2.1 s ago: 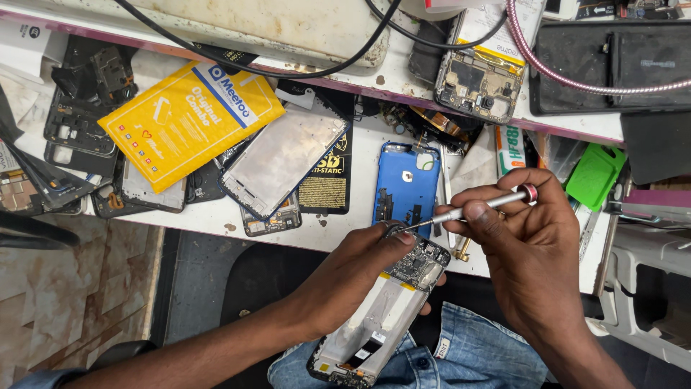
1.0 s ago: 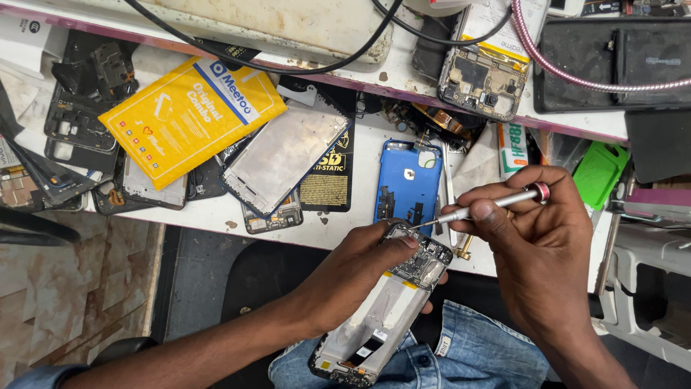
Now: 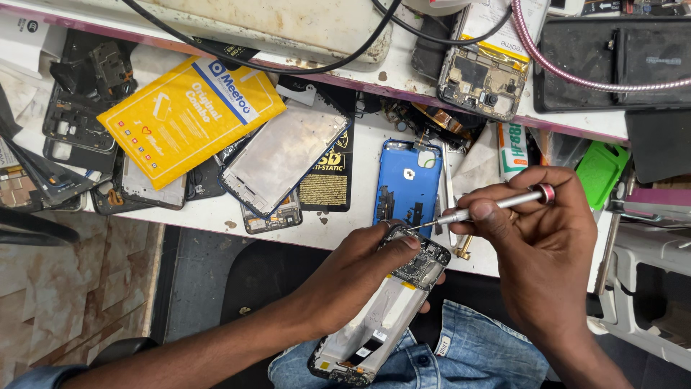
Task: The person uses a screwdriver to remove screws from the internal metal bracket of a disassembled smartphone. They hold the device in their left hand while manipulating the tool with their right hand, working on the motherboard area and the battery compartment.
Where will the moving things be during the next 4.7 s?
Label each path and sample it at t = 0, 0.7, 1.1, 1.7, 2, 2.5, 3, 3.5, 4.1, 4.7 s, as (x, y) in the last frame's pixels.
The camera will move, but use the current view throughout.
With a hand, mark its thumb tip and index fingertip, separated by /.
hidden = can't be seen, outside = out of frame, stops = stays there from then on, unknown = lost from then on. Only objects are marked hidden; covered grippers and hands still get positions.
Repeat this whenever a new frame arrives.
disassembled smartphone with exposed motherboard: (380, 306) (380, 305) (380, 305) (381, 307) (381, 307) (381, 307) (381, 307) (380, 309) (377, 313) (374, 320)
silver screwdriver with red cap: (483, 210) (488, 212) (488, 213) (508, 213) (513, 217) (508, 231) (502, 232) (487, 264) (476, 258) (477, 250)
left hand: (414, 238)/(432, 255) (414, 235)/(430, 254) (411, 232)/(431, 256) (409, 231)/(430, 254) (411, 234)/(434, 258) (409, 236)/(434, 252) (410, 233)/(433, 257) (418, 250)/(425, 268) (411, 247)/(414, 269) (414, 256)/(414, 277)
right hand: (484, 203)/(511, 178) (486, 207)/(522, 186) (485, 207)/(523, 187) (510, 203)/(556, 186) (511, 207)/(561, 192) (499, 221)/(557, 207) (491, 227)/(549, 208) (460, 262)/(504, 248) (443, 278)/(489, 239) (450, 258)/(493, 221)

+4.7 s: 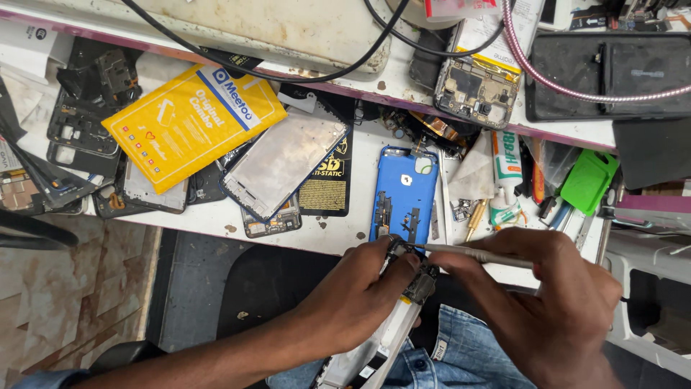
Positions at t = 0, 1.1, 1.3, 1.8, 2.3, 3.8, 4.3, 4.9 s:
disassembled smartphone with exposed motherboard: (376, 324) (378, 324) (377, 324) (364, 321) (360, 320) (377, 295) stops
silver screwdriver with red cap: (477, 255) (468, 244) (471, 253) (505, 208) (468, 203) (513, 208) stops
left hand: (415, 262)/(415, 282) (413, 262)/(416, 278) (410, 261)/(416, 274) (405, 263)/(400, 282) (404, 262)/(399, 281) (388, 212)/(415, 223) stops
right hand: (451, 263)/(492, 227) (447, 274)/(476, 230) (443, 258)/(465, 235) (493, 209)/(528, 197) (462, 206)/(480, 196) (519, 204)/(542, 189) (517, 206)/(537, 190) (514, 205)/(533, 190)

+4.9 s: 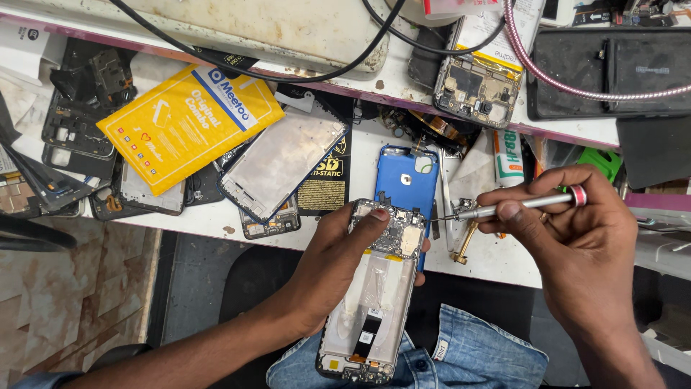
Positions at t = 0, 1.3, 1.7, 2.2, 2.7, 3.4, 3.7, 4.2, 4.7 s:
disassembled smartphone with exposed motherboard: (373, 292) (372, 286) (364, 285) (364, 284) (363, 284) (363, 284) (361, 284) (359, 281) (362, 289)
silver screwdriver with red cap: (507, 207) (505, 210) (495, 217) (496, 217) (502, 218) (508, 236) (502, 243) (458, 272) (475, 245)
left hand: (383, 212)/(409, 221) (419, 251)/(412, 234) (413, 248)/(404, 237) (412, 245)/(400, 242) (412, 245)/(398, 246) (408, 240)/(400, 238) (409, 241)/(398, 239) (404, 235)/(406, 240) (399, 235)/(397, 229)
right hand: (512, 203)/(531, 188) (511, 208)/(531, 193) (503, 212)/(521, 198) (503, 213)/(521, 199) (508, 214)/(532, 200) (510, 233)/(547, 220) (502, 240)/(539, 227) (448, 282)/(453, 291) (449, 239)/(486, 218)

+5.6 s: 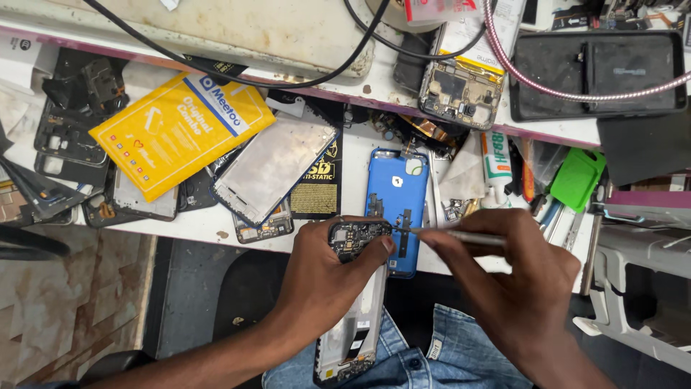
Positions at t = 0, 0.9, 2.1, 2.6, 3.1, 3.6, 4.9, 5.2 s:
disassembled smartphone with exposed motherboard: (355, 300) (358, 304) (422, 325) (408, 321) (410, 322) (409, 322) (408, 309) (408, 309)
silver screwdriver with red cap: (462, 237) (467, 239) (514, 232) (471, 199) (463, 200) (470, 199) (459, 199) (467, 198)
left hand: (390, 240)/(391, 239) (393, 242)/(394, 244) (416, 298)/(406, 308) (407, 286)/(405, 294) (408, 289)/(405, 300) (409, 288)/(408, 297) (401, 269)/(404, 278) (400, 268)/(403, 277)
right hand: (433, 245)/(463, 215) (441, 241)/(475, 218) (539, 177)/(525, 190) (471, 197)/(493, 187) (461, 196)/(483, 186) (470, 195)/(498, 185) (458, 195)/(479, 184) (468, 193)/(489, 181)

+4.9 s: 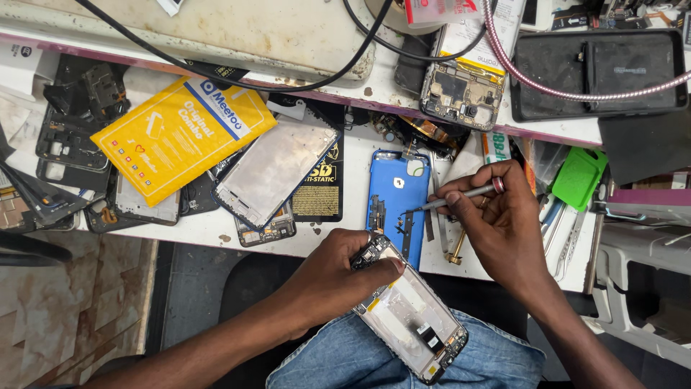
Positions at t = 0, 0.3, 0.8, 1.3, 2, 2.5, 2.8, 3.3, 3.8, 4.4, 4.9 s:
disassembled smartphone with exposed motherboard: (406, 308) (406, 308) (411, 294) (413, 294) (410, 296) (410, 294) (409, 293) (407, 292) (401, 283) (402, 282) (406, 287)
silver screwdriver with red cap: (456, 199) (464, 198) (490, 222) (485, 224) (492, 228) (506, 244) (493, 269) (487, 274) (470, 260) (462, 243) (470, 252)
left hand: (398, 268)/(401, 277) (398, 267)/(401, 276) (402, 256)/(403, 265) (402, 255)/(402, 268) (403, 265)/(398, 272) (400, 260)/(402, 263) (398, 261)/(402, 265) (397, 261)/(404, 263) (399, 258)/(397, 263) (394, 260)/(385, 270) (394, 264)/(394, 267)
right hand: (455, 194)/(475, 184) (465, 193)/(485, 181) (498, 213)/(516, 196) (490, 216)/(509, 199) (494, 225)/(523, 207) (511, 235)/(549, 221) (487, 265)/(532, 261) (475, 271)/(518, 265) (444, 278)/(484, 249) (445, 273)/(482, 220) (443, 259)/(466, 206)

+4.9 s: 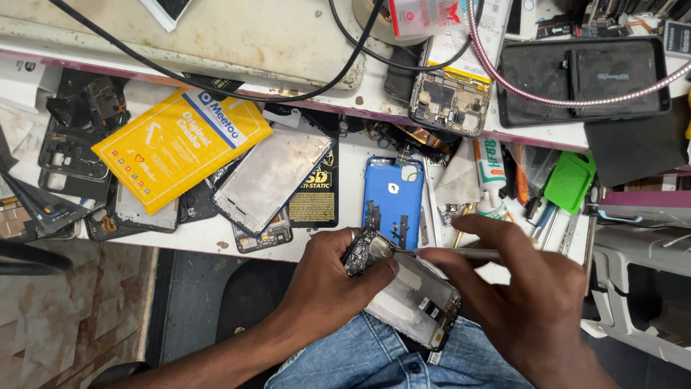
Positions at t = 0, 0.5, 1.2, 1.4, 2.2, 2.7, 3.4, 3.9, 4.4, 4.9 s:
disassembled smartphone with exposed motherboard: (402, 290) (403, 296) (403, 307) (402, 307) (402, 297) (423, 255) stops
silver screwdriver with red cap: (462, 254) (453, 256) (482, 220) (460, 220) (470, 216) (486, 249) (470, 254) (470, 256) (477, 267) (477, 270)
left hand: (390, 268)/(390, 270) (393, 271)/(385, 278) (395, 277)/(391, 281) (394, 277)/(389, 282) (388, 246)/(387, 275) (398, 259)/(404, 247) (401, 272)/(404, 248) (405, 276)/(408, 243) (403, 293)/(410, 249) (399, 290)/(408, 250)
right hand: (436, 262)/(457, 210) (441, 270)/(450, 224) (472, 220)/(499, 206) (452, 226)/(466, 210) (467, 216)/(485, 202) (490, 241)/(504, 223) (470, 244)/(483, 223) (471, 250)/(485, 226) (473, 259)/(497, 232) (472, 262)/(498, 235)

